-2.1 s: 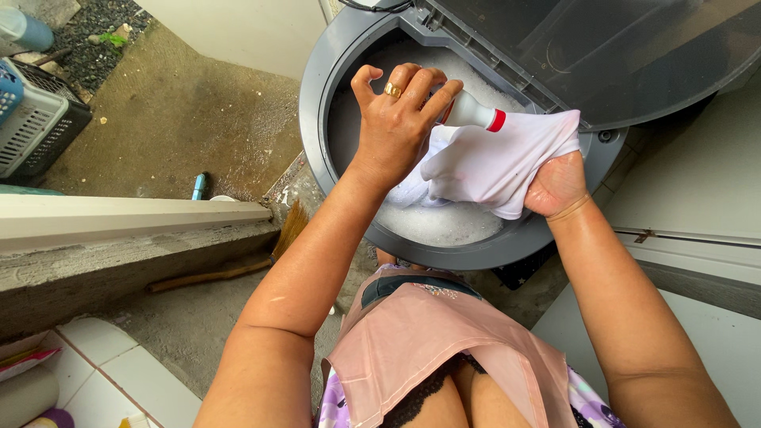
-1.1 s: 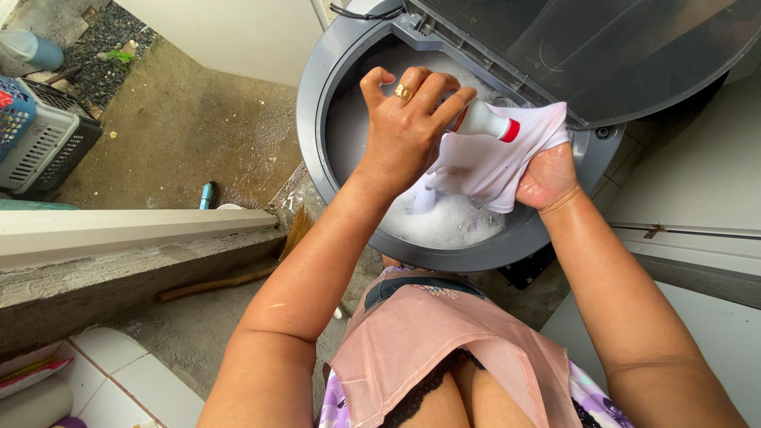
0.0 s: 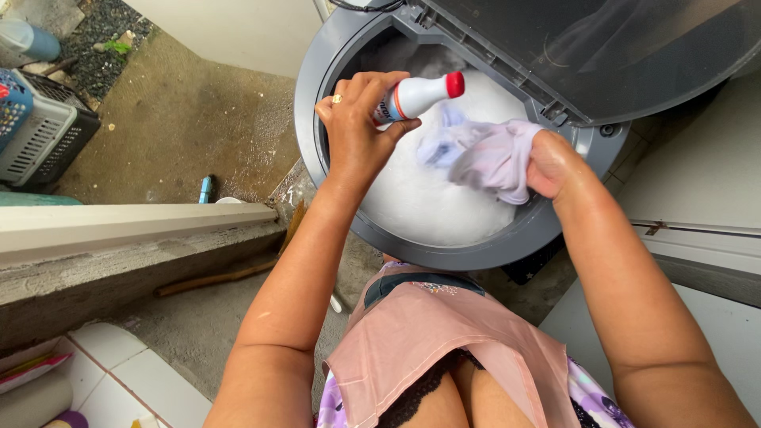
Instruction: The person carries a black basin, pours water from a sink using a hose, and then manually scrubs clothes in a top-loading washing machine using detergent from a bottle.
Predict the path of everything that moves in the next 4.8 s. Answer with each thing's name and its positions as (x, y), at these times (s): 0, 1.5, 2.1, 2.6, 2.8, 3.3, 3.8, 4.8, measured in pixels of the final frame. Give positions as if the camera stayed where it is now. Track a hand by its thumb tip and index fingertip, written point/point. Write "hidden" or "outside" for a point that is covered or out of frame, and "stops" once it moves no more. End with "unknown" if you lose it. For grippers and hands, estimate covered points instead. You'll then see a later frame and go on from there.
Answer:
white detergent bottle with red cap: (413, 97) (385, 108) (379, 106) (301, 98) (295, 61) outside stops
pale lavender garment with red trim: hidden hidden hidden (440, 115) (440, 115) (440, 115) (440, 115) (436, 153)
left hand: (421, 126)/(407, 81) (406, 125)/(384, 93) (401, 122)/(381, 92) (330, 110)/(299, 83) (326, 76)/(292, 50) (362, 16)/outside (417, 101)/(414, 95) (441, 132)/(441, 131)
right hand: (508, 126)/(474, 129) (441, 191)/(446, 176) (446, 185)/(448, 177) (445, 196)/(444, 191) (456, 201)/(456, 197) (471, 188)/(469, 182) (438, 216)/(431, 213) (477, 149)/(472, 145)

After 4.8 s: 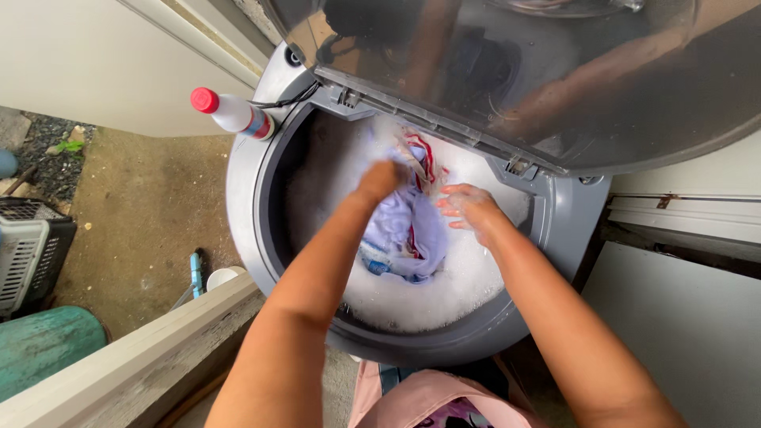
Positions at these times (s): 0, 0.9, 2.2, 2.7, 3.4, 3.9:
pale lavender garment with red trim: (404, 220) (403, 222) (424, 231) (442, 227) (415, 235) (385, 232)
left hand: (409, 176)/(408, 174) (421, 197)/(417, 198) (460, 307)/(473, 298) (428, 219)/(425, 183) (435, 196)/(420, 200) (364, 185)/(357, 184)
right hand: (449, 200)/(444, 191) (451, 187)/(443, 183) (456, 203)/(450, 193) (473, 180)/(456, 163) (436, 176)/(422, 184) (438, 195)/(435, 171)

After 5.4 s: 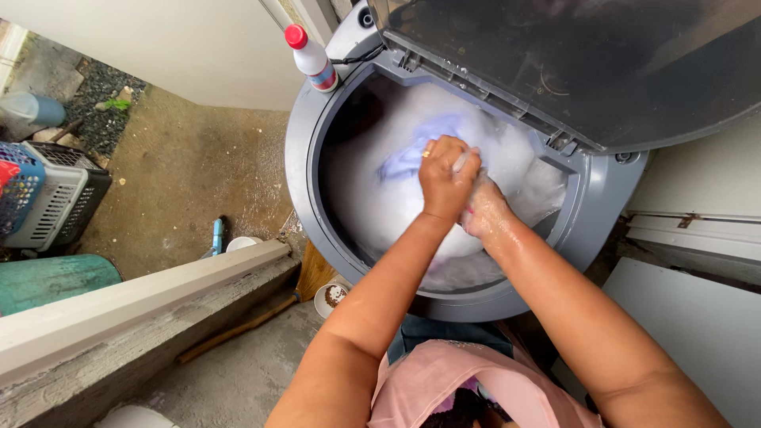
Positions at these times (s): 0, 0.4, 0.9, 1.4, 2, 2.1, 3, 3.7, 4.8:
pale lavender garment with red trim: (434, 157) (457, 184) (462, 202) (469, 233) (416, 184) (420, 186) (438, 213) (434, 195) (442, 199)
small black hair tie: hidden hidden hidden hidden hidden hidden (471, 198) hidden (472, 227)
left hand: (479, 153)/(468, 164) (477, 160)/(466, 176) (449, 158)/(437, 155) (411, 212)/(397, 199) (391, 178)/(375, 177) (403, 182)/(387, 180) (430, 188)/(405, 162) (508, 195)/(517, 165) (463, 226)/(461, 221)
right hand: (471, 167)/(457, 172) (461, 181)/(453, 187) (473, 184)/(466, 195) (476, 217)/(470, 216) (479, 207)/(470, 206) (480, 205)/(471, 205) (490, 198)/(480, 196) (487, 186)/(480, 177) (493, 185)/(477, 188)

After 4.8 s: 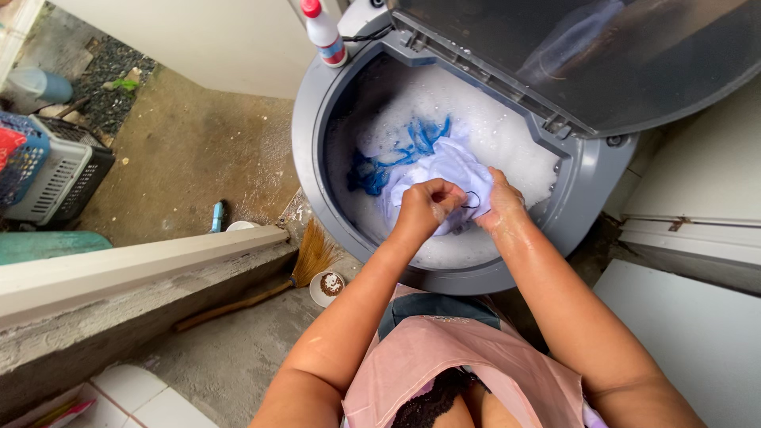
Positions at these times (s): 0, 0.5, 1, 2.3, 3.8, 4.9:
pale lavender garment with red trim: (442, 181) (435, 195) (443, 196) (509, 149) hidden hidden
blue patterned cloth: (398, 155) (398, 155) (425, 131) (464, 189) (459, 158) (459, 168)
left hand: (462, 199)/(461, 195) (179, 138)/(171, 130) (417, 137)/(405, 117) (429, 173)/(426, 172) (505, 184)/(499, 176) (496, 188)/(493, 146)
right hand: (493, 167)/(477, 171) (481, 170)/(468, 172) (486, 193)/(483, 192) (493, 188)/(491, 182) (480, 167)/(461, 156) (483, 144)/(467, 138)

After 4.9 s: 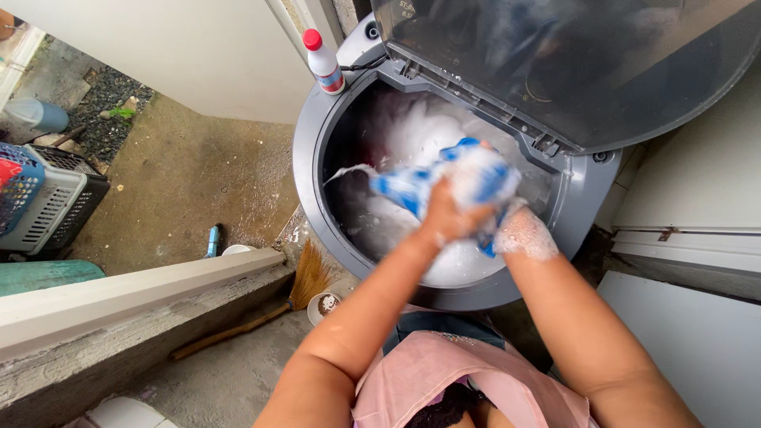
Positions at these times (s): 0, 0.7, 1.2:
blue patterned cloth: (458, 184) (441, 195) (459, 187)
left hand: (494, 203)/(490, 163) (459, 184)/(452, 170) (458, 220)/(442, 181)
right hand: (480, 161)/(464, 156) (471, 182)/(461, 173) (472, 171)/(466, 152)

